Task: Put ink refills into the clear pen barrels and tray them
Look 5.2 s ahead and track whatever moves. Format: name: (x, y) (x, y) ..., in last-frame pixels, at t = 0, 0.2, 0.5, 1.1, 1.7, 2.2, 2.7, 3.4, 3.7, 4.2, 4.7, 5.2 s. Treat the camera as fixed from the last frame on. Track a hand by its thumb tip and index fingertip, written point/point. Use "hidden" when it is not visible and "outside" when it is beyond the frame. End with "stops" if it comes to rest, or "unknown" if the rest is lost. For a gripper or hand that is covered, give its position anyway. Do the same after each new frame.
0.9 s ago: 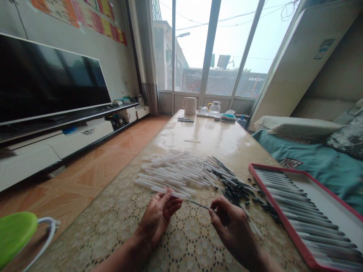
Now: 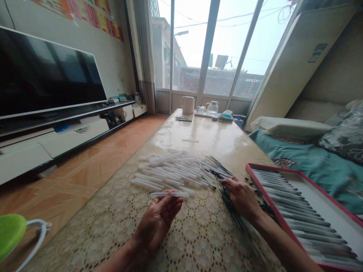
clear pen barrel: (170, 194) (170, 195) (172, 195) (174, 198) (176, 200) (175, 199) (177, 200) (178, 201) (179, 202) (180, 207) (204, 182) (208, 178)
small black pen plug: hidden hidden (216, 188) (196, 200) (198, 203) (198, 204) (199, 205) (200, 207) (200, 208) hidden hidden hidden
left hand: (173, 195)/(172, 193) (175, 195)/(173, 193) (177, 196)/(176, 194) (179, 197)/(179, 195) (183, 201)/(182, 200) (182, 200)/(182, 198) (183, 200)/(184, 200) (185, 203)/(185, 201) (185, 203)/(186, 202) (190, 210)/(190, 207) (207, 234)/(212, 213) (176, 164)/(174, 159)
right hand: (230, 185)/(222, 186) (229, 187)/(223, 191) (217, 189)/(219, 192) (196, 204)/(197, 204) (198, 204)/(198, 214) (197, 206)/(197, 209) (200, 205)/(201, 223) (200, 205)/(201, 219) (201, 204)/(201, 219) (201, 206)/(198, 218) (211, 197)/(209, 200) (212, 193)/(210, 197)

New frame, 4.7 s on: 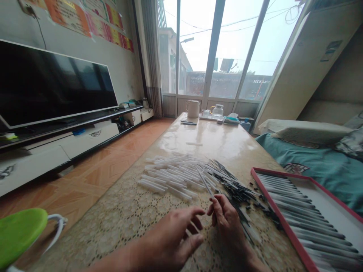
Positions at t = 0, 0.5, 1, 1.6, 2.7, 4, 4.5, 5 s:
clear pen barrel: (206, 185) (209, 181) (209, 182) (207, 185) (218, 181) (215, 179) stops
handful of clear pen caps: hidden hidden hidden (166, 162) hidden (179, 210) stops
left hand: (204, 233)/(211, 214) (179, 166)/(178, 162) (173, 171)/(174, 167) (174, 164)/(170, 160) (192, 217)/(186, 206) unknown
right hand: (212, 199)/(210, 202) (213, 196)/(212, 200) (214, 197)/(212, 199) (212, 196)/(211, 201) (221, 193)/(221, 195) (221, 192)/(219, 195) stops

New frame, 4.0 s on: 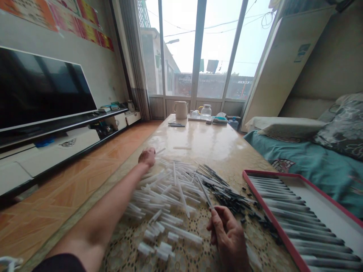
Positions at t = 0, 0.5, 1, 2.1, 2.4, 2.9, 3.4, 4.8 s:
clear pen barrel: (204, 192) (204, 194) (202, 193) (203, 192) (207, 190) (205, 192) (199, 198) (186, 241)
right hand: (212, 210)/(210, 212) (212, 210)/(209, 212) (209, 211)/(208, 213) (210, 211)/(208, 213) (215, 211)/(211, 212) (213, 212)/(212, 213) (207, 217)/(205, 220) (209, 259)/(204, 260)

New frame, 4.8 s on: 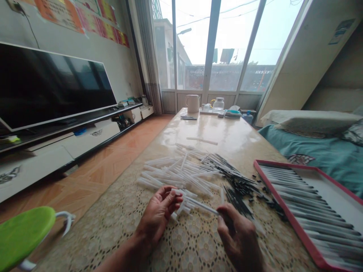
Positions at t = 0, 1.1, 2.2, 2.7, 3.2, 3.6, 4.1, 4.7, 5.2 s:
clear pen barrel: (201, 205) (200, 215) (277, 164) hidden hidden hidden hidden hidden hidden
clear pen cap: (179, 193) (186, 210) (265, 162) hidden hidden hidden hidden hidden hidden
clear pen barrel: (222, 196) (222, 196) (222, 196) (222, 196) (223, 214) (212, 202) (176, 197) (173, 196) (172, 194)
left hand: (178, 191)/(175, 190) (190, 212)/(190, 210) (169, 186)/(168, 183) (171, 186)/(170, 185) (189, 206)/(189, 210) (190, 206)/(190, 206) (183, 196)/(183, 199) (178, 192)/(178, 193) (175, 193)/(175, 192)
right hand: (219, 218)/(215, 219) (209, 221)/(209, 232) (291, 166)/(287, 167) (259, 169)/(258, 170) (234, 210)/(222, 205) (225, 200)/(217, 199) (219, 195)/(218, 199) (233, 200)/(233, 203) (221, 196)/(221, 199)

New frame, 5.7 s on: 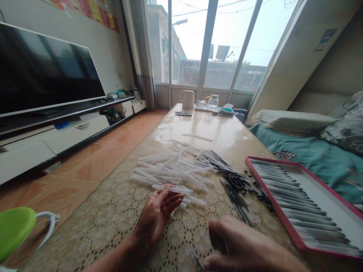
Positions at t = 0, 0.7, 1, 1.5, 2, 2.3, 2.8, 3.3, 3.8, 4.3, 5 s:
clear pen barrel: (172, 189) (172, 189) (173, 191) (172, 188) (171, 188) (172, 189) (173, 192) (177, 195) stops
black ink refill: (197, 261) (199, 197) (195, 199) hidden hidden hidden hidden hidden hidden hidden hidden
small black pen plug: hidden hidden hidden hidden (219, 173) (195, 191) (195, 196) (199, 201) stops
left hand: (170, 190)/(172, 188) (167, 187)/(168, 187) (175, 191)/(174, 190) (167, 189)/(169, 185) (170, 190)/(171, 187) (173, 191)/(171, 187) (176, 190)/(175, 189) (179, 192)/(178, 192) stops
right hand: (208, 247)/(217, 248) (209, 203)/(206, 206) (203, 203)/(202, 205) (232, 175)/(228, 175) (221, 175)/(219, 176) (198, 194)/(196, 193) (196, 200)/(196, 201) (199, 195)/(199, 208) (198, 201)/(197, 211) stops

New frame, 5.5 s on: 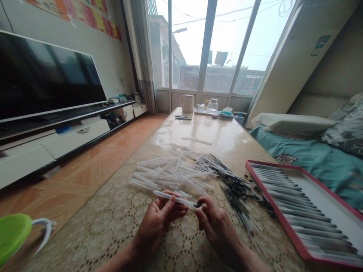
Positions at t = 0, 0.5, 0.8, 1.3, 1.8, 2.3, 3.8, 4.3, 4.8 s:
clear pen barrel: (175, 199) (176, 200) (175, 202) (197, 187) (195, 194) (193, 197) (236, 168) (263, 162) hidden
clear pen cap: hidden hidden hidden hidden (176, 194) (176, 194) (226, 156) (252, 160) hidden
left hand: (178, 198)/(178, 197) (180, 199)/(179, 198) (183, 204)/(184, 202) (176, 214)/(185, 213) (175, 196)/(176, 192) (175, 194)/(176, 191) (168, 191)/(169, 183) (167, 187)/(166, 183) (168, 187)/(167, 186)
right hand: (198, 208)/(197, 213) (198, 207)/(199, 221) (197, 210)/(193, 212) (207, 199)/(203, 200) (212, 202)/(207, 200) (212, 205)/(206, 204) (243, 176)/(237, 177) (275, 166)/(270, 166) (231, 182)/(229, 185)

